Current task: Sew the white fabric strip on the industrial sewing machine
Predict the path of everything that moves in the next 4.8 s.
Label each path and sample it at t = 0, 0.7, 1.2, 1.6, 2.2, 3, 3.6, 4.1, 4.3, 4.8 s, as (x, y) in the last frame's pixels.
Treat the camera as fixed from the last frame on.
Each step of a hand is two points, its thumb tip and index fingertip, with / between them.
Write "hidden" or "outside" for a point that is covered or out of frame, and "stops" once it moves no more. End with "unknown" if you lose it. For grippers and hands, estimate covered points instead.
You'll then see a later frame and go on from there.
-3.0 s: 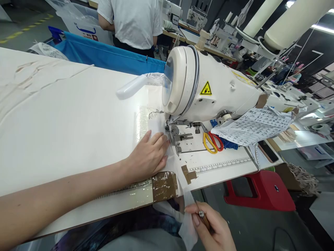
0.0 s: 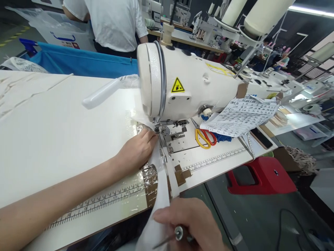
white fabric strip: (161, 185) (163, 157) (160, 153) (159, 152) (159, 152) (159, 154) (160, 159) (172, 199) (175, 199) (176, 196)
wooden-handled awl: (178, 234) (172, 156) (167, 152) (166, 152) (166, 151) (166, 150) (168, 155) (188, 217) (190, 215) (194, 198)
left hand: (153, 142)/(157, 138) (155, 140)/(156, 138) (156, 137)/(157, 137) (157, 137)/(157, 137) (156, 137)/(156, 137) (156, 135)/(153, 136) (152, 140)/(159, 141) (152, 146)/(159, 140) (148, 150)/(159, 142) (150, 148)/(159, 139)
right hand: (162, 234)/(145, 221) (174, 160)/(169, 152) (170, 155)/(165, 149) (170, 156)/(165, 149) (170, 156)/(164, 150) (169, 155)/(164, 149) (171, 162)/(167, 154) (186, 216)/(177, 212) (187, 214)/(179, 210) (187, 197)/(180, 199)

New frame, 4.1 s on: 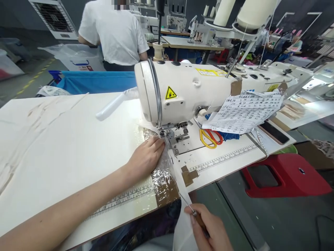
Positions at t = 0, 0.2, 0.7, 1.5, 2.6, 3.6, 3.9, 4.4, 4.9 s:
white fabric strip: (180, 199) (182, 199) (184, 196) (173, 192) (166, 179) (155, 160) (161, 156) (160, 154) (159, 154)
wooden-handled awl: (197, 217) (199, 215) (201, 198) (187, 190) (173, 164) (160, 177) (175, 155) (171, 151) (170, 151)
left hand: (158, 150)/(164, 144) (155, 154)/(165, 145) (156, 151)/(164, 143) (157, 148)/(164, 144) (157, 150)/(163, 147) (161, 138)/(159, 141) stops
right hand: (194, 215)/(186, 212) (196, 214)/(187, 211) (194, 197)/(188, 200) (184, 193)/(176, 187) (177, 168)/(169, 162) (160, 178)/(152, 170) (176, 158)/(173, 152) (173, 156)/(170, 150) (172, 156)/(170, 149)

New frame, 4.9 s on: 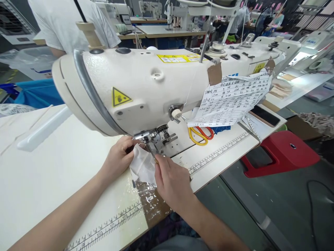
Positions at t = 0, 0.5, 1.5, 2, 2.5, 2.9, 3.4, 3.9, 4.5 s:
white fabric strip: (143, 165) (144, 165) (144, 165) (153, 188) (157, 197) (157, 194) (159, 191) (157, 187) (147, 175)
wooden-handled awl: (155, 159) (156, 156) (155, 157) (169, 191) (174, 202) (173, 199) (170, 191) (165, 185) (157, 173)
left hand: (141, 145)/(142, 148) (143, 146)/(142, 147) (143, 146)/(140, 147) (138, 154)/(149, 152) (144, 166)/(151, 152) (146, 166)/(151, 150) (150, 171)/(151, 152) (148, 173)/(153, 156) (136, 159)/(145, 148)
right hand: (158, 164)/(155, 157) (159, 165)/(155, 158) (158, 165)/(155, 156) (169, 193)/(163, 182) (182, 206)/(169, 197) (181, 203)/(168, 193) (177, 195)/(166, 188) (171, 189)/(161, 183) (163, 178)/(153, 172)

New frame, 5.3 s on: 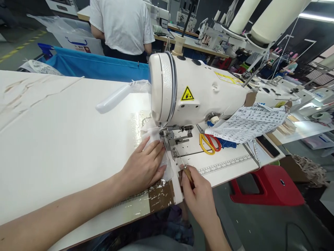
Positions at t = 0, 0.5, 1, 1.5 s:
white fabric strip: (159, 153) (153, 139) (150, 134) (147, 130)
wooden-handled awl: (187, 173) (192, 174) (192, 175) (184, 183)
right hand: (185, 174)/(178, 171) (188, 173)/(182, 170) (188, 173)/(183, 168) (179, 177)/(171, 170)

